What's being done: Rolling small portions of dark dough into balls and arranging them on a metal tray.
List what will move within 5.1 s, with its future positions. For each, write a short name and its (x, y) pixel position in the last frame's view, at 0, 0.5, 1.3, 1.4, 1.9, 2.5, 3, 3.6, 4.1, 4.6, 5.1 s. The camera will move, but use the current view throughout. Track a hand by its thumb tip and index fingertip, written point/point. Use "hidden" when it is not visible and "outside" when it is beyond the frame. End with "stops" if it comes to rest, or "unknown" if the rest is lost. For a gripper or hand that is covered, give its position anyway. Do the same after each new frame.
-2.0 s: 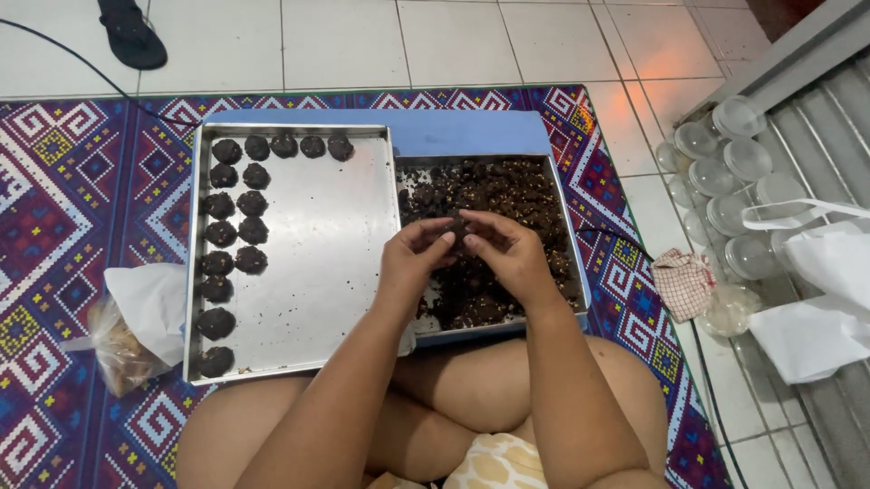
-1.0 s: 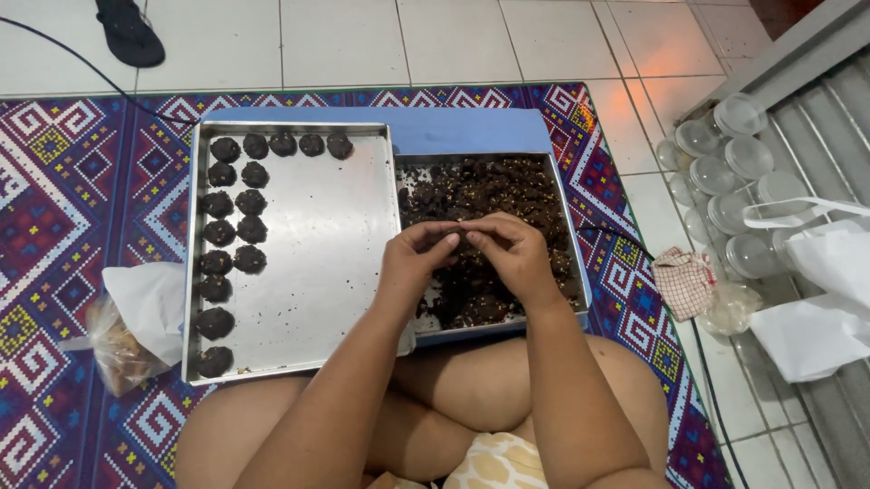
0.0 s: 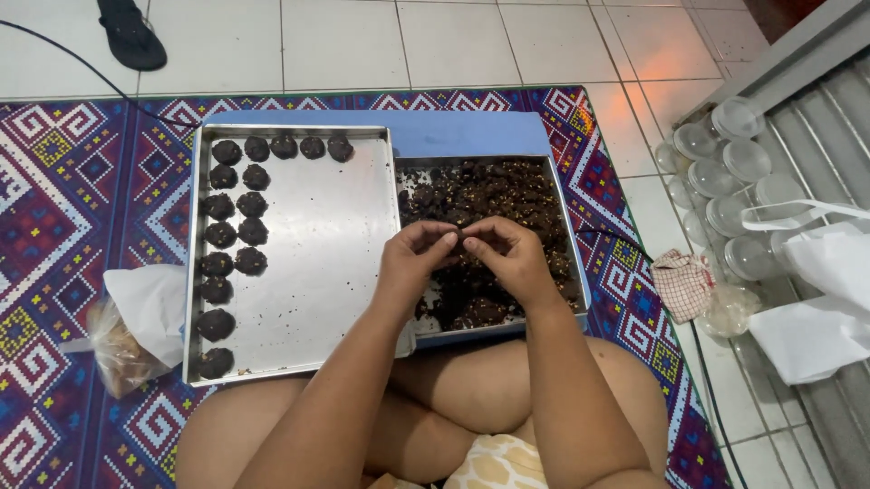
right hand: (467, 243)/(466, 237) (465, 239)/(464, 234) (460, 242)/(465, 226) (460, 243)/(464, 229) (454, 246)/(457, 224) (456, 248)/(454, 230) (462, 247)/(461, 229) (461, 242)/(463, 224) (456, 246)/(460, 220) (462, 241)/(462, 222) (464, 239)/(465, 226)

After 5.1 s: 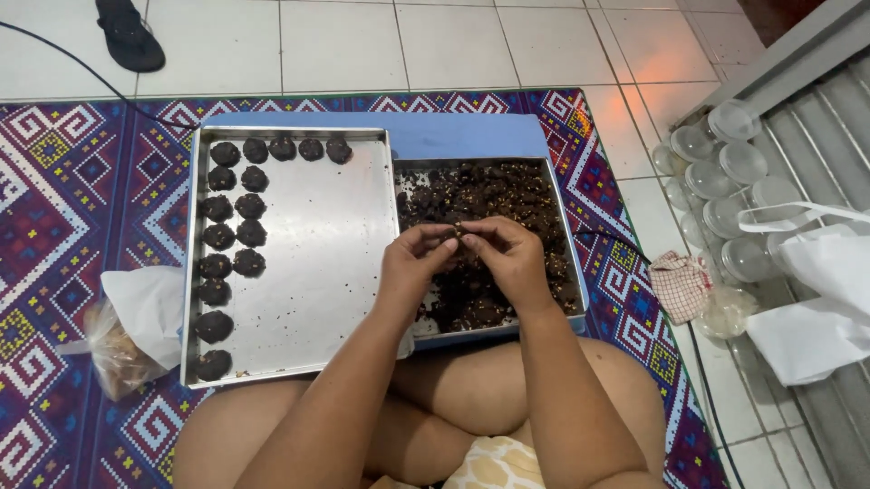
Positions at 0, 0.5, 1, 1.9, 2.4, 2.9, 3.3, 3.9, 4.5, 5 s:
right hand: (462, 241)/(463, 228) (465, 239)/(468, 218) (465, 238)/(467, 219) (482, 230)/(473, 219) (465, 249)/(466, 238) (469, 240)/(469, 233) (465, 240)/(464, 238) (466, 245)/(463, 234) (459, 250)/(460, 229) (462, 239)/(463, 224)

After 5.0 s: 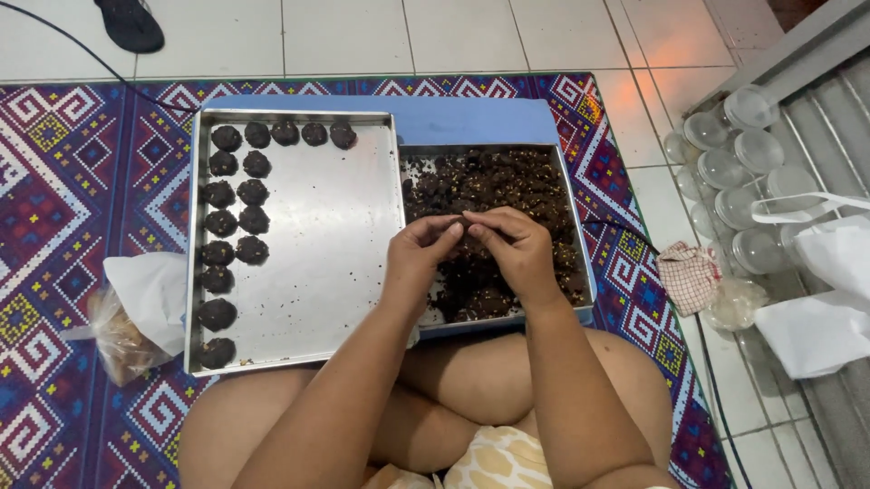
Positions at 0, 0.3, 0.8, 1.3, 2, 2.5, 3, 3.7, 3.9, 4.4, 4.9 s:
left hand: (462, 229)/(457, 221) (460, 225)/(456, 215) (457, 226)/(454, 218) (453, 220)/(454, 214) (456, 228)/(448, 208) (446, 220)/(450, 213) (462, 231)/(454, 215) (458, 228)/(454, 213) (460, 231)/(455, 217) (461, 232)/(455, 218) (454, 224)/(454, 217)

